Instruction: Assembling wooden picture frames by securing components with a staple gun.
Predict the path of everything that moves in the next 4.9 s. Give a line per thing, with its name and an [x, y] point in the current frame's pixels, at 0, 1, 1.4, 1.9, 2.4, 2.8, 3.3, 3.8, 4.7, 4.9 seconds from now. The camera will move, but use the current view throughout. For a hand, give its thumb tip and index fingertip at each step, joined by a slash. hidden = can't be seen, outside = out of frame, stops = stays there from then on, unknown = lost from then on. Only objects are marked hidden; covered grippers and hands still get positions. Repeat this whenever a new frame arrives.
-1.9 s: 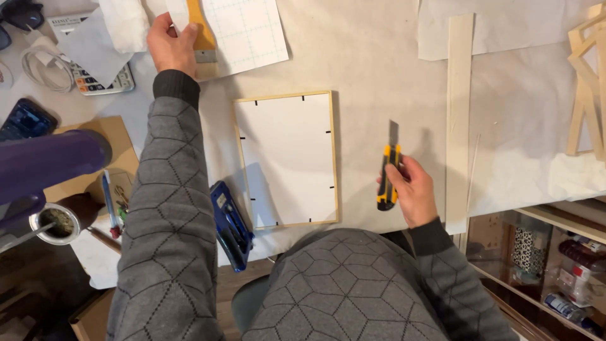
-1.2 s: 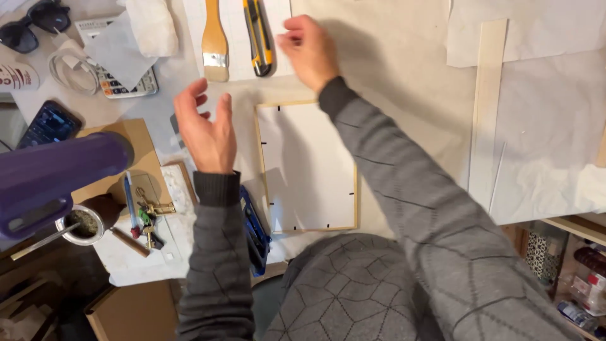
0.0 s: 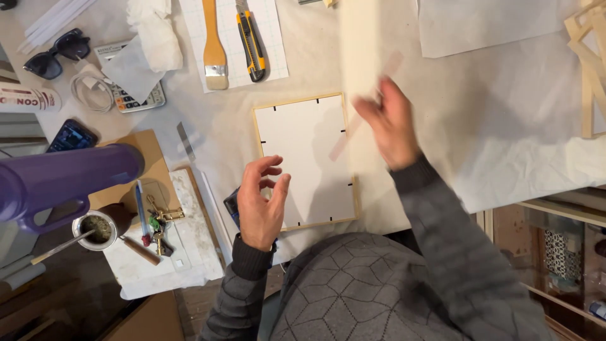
long flat white strip: [361, 62] [275, 107] stops
wooden picture frame with white backing: hidden outside outside outside [501, 112] [423, 144] [416, 141] stops
blue staple gun: [237, 210] [237, 210] [237, 210] [237, 210] [237, 210] [237, 210] [237, 210] [252, 221] [493, 211] [506, 197]
wooden block with whitish face: [197, 220] [197, 220] [197, 220] [197, 220] [197, 220] [197, 220] [197, 220] [197, 220] [171, 212] [172, 220]
left hand: [287, 176]/[278, 160] [386, 163]/[384, 147] outside/[596, 107] outside/[599, 91] [449, 172]/[438, 152] [386, 187]/[373, 171] [276, 214]/[245, 214] [262, 236]/[242, 229] [192, 237]/[181, 240] [200, 246]/[174, 254]
right hand: [356, 100]/[359, 83] [603, 132]/[590, 133] outside outside [538, 137]/[542, 124] [459, 159]/[463, 148] [467, 166]/[474, 156] [362, 223]/[353, 209] [480, 212]/[472, 201] [495, 203]/[484, 190]

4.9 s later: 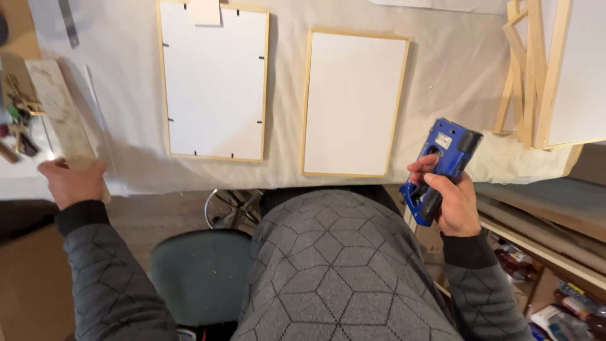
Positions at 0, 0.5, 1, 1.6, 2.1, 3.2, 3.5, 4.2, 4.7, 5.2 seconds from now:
blue staple gun: [441, 170] [466, 145] [443, 110] [377, 64] [372, 64] [357, 134] [351, 136] [349, 137] [350, 137] [376, 131]
wooden block with whitish face: [66, 125] [329, 87] [338, 89] [334, 70] [332, 63] [320, 101] [318, 100] [317, 102] [318, 101] [407, 91]
left hand: [102, 167]/[64, 169] [313, 140]/[302, 122] [331, 143]/[319, 124] [346, 78]/[324, 46] [345, 78]/[324, 47] [330, 141]/[311, 115] [328, 142]/[309, 115] [327, 143]/[308, 117] [328, 141]/[309, 117] [392, 117]/[382, 87]
right hand: [430, 177]/[423, 163] [459, 159]/[450, 141] [451, 135]/[441, 121] [390, 78]/[391, 69] [377, 81]/[397, 73] [363, 148]/[374, 139] [358, 150]/[369, 140] [357, 150]/[368, 142] [358, 147]/[372, 138] [439, 80]/[390, 71]

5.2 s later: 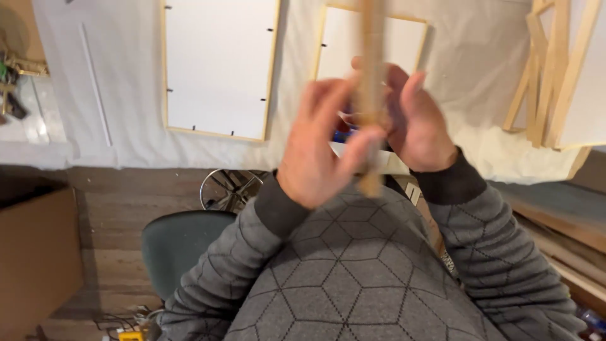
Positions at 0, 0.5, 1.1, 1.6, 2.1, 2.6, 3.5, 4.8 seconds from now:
blue staple gun: [343, 135] [330, 149] [333, 97] [365, 69] [364, 75] [365, 76] [344, 155] [345, 153]
wooden block with whitish face: [371, 95] [419, 122] [397, 93] [397, 89] [393, 94] [398, 93] [394, 97] [391, 104]
left hand: [360, 121]/[350, 86] [319, 146]/[332, 149] [340, 118]/[328, 106] [362, 73]/[356, 60] [355, 74]/[354, 64] [357, 77]/[349, 70] [342, 162]/[338, 152] [340, 158]/[336, 155]
right hand: [409, 83]/[362, 67] [404, 135]/[420, 137] [382, 90]/[407, 83] [384, 78]/[408, 73] [383, 81]/[404, 76] [386, 80]/[407, 79] [376, 152]/[391, 148] [372, 150]/[388, 151]

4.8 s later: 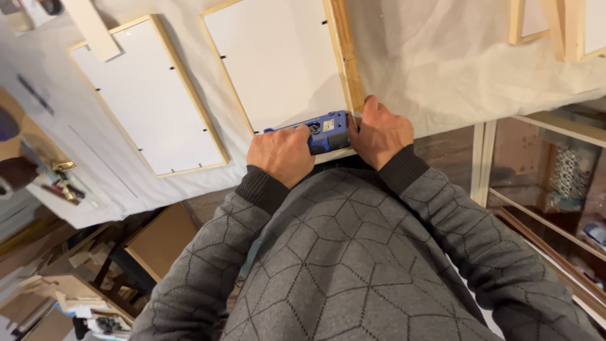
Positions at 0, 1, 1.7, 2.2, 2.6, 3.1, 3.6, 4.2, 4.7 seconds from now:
blue staple gun: [314, 134] [308, 130] [291, 106] [265, 81] [260, 73] [264, 74] [301, 77] [318, 51] [319, 49]
wooden block with whitish face: [347, 57] outside outside outside outside outside outside outside outside
left hand: [301, 148]/[297, 145] [318, 159]/[306, 146] [252, 107]/[245, 79] [246, 39]/outside [243, 35]/outside [237, 31]/outside [255, 29]/[243, 5] [292, 11]/outside outside
right hand: [349, 117]/[369, 111] outside [276, 118]/[294, 114] [251, 93]/[267, 90] [246, 84]/[262, 80] [250, 83]/[266, 83] [291, 89]/[302, 82] [308, 64]/[321, 61] [307, 63]/[322, 60]

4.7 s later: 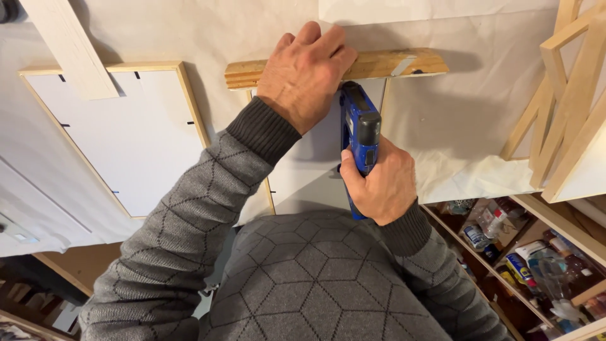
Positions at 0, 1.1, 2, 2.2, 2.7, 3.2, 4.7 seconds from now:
blue staple gun: [359, 140] [424, 197] [324, 191] [306, 193] [288, 178] [293, 168] [314, 176]
wooden block with whitish face: [336, 68] [237, 242] [288, 215] [288, 211] [281, 218] [279, 218] [275, 214]
left hand: [334, 72]/[343, 59] [253, 229]/[218, 219] [308, 214]/[272, 201] [290, 206]/[276, 194] [281, 203]/[274, 194] [280, 201]/[272, 192] [307, 197]/[303, 190]
right hand: [344, 153]/[358, 150] [419, 206]/[414, 196] [348, 205]/[336, 185] [320, 193]/[308, 182] [290, 172]/[282, 162] [301, 164]/[291, 153] [328, 178]/[314, 159]

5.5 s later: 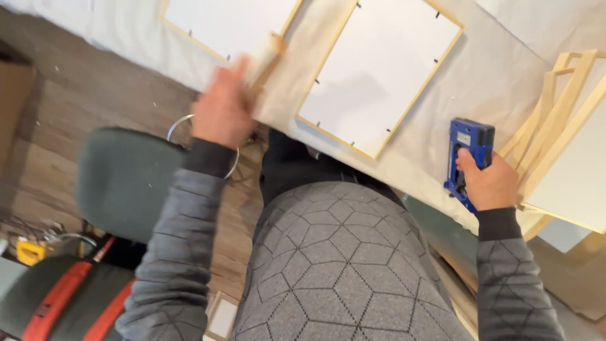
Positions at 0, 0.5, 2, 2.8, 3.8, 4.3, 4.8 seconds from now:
wooden picture frame with white backing: [379, 68] [379, 68] [379, 68] [299, 12] outside outside outside
blue staple gun: [470, 161] [442, 160] [415, 159] stops
wooden block with whitish face: [254, 78] outside outside stops
left hand: [257, 100]/[243, 57] outside outside [202, 2]/outside outside outside outside
right hand: [462, 154]/[467, 161] [435, 163]/[458, 169] [350, 107]/[367, 105] [307, 84]/[335, 56] [223, 7]/outside outside [334, 82]/[340, 73]

